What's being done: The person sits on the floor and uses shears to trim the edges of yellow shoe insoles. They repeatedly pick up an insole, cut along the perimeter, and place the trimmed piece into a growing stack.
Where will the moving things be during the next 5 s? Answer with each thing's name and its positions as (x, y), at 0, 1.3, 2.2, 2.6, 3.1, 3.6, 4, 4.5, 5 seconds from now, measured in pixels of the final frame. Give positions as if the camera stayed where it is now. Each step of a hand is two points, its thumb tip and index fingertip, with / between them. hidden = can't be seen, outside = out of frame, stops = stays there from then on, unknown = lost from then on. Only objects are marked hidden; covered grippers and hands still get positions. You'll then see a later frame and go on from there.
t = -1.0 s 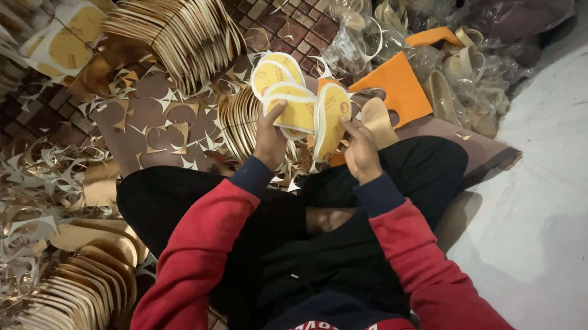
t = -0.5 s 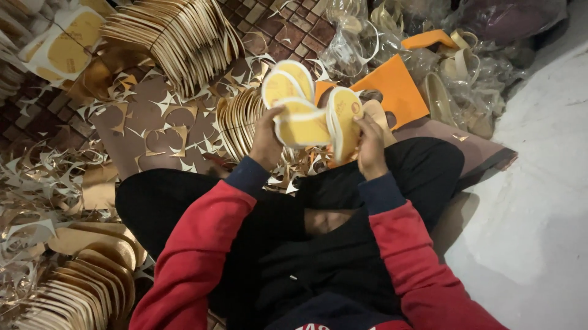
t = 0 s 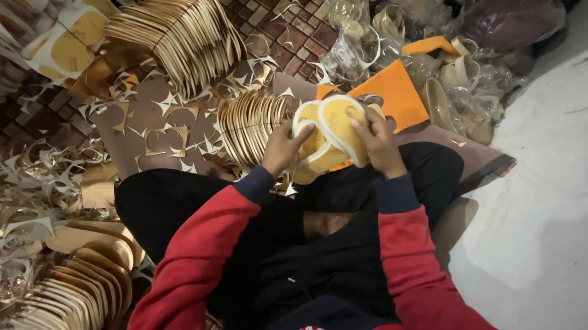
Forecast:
handful of yellow insoles: (329, 133) (316, 133) (307, 124) (299, 116) (314, 115) (303, 122) (294, 125) (340, 100) (294, 70)
tied bundle of insoles: (252, 126) (252, 126) (252, 126) (252, 126) (252, 126) (252, 126) (253, 128) (291, 109) (295, 124)
single tan-backed insole: (377, 114) (377, 119) (345, 116) (316, 125) hidden hidden hidden hidden hidden
left hand: (320, 127)/(309, 134) (330, 125)/(315, 123) (319, 119)/(301, 112) (316, 107)/(301, 97) (332, 128)/(303, 105) (286, 109)/(280, 108) (236, 124)/(233, 127) (290, 120)/(294, 110) (288, 132)/(289, 112)
right hand: (350, 122)/(350, 117) (347, 113)/(346, 121) (342, 107)/(347, 93) (315, 128)/(318, 102) (332, 109)/(326, 92) (299, 126)/(310, 107) (294, 120)/(300, 112) (343, 77)/(335, 85) (291, 43)/(287, 60)

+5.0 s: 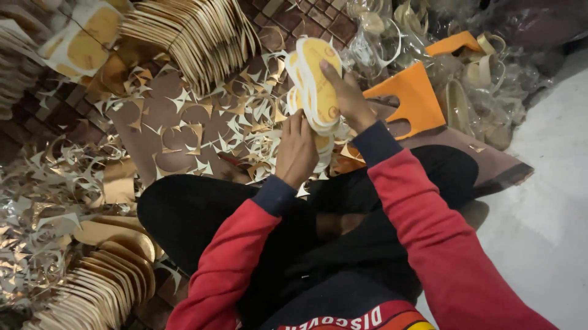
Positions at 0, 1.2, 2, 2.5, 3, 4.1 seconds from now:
handful of yellow insoles: (316, 84) (323, 87) (319, 110) (315, 110) (323, 117) hidden
tied bundle of insoles: (314, 138) (321, 135) (318, 143) (315, 143) (320, 142) (341, 126)
left hand: (305, 141)/(307, 121) (317, 133)/(319, 125) (322, 112)/(308, 81) (317, 109)/(302, 83) (318, 118)/(309, 90) (326, 119)/(302, 128)
right hand: (315, 61)/(308, 71) (312, 83)/(325, 79) (316, 100)/(333, 81) (330, 154)/(334, 146) (347, 103)/(346, 98) (339, 122)/(369, 84)

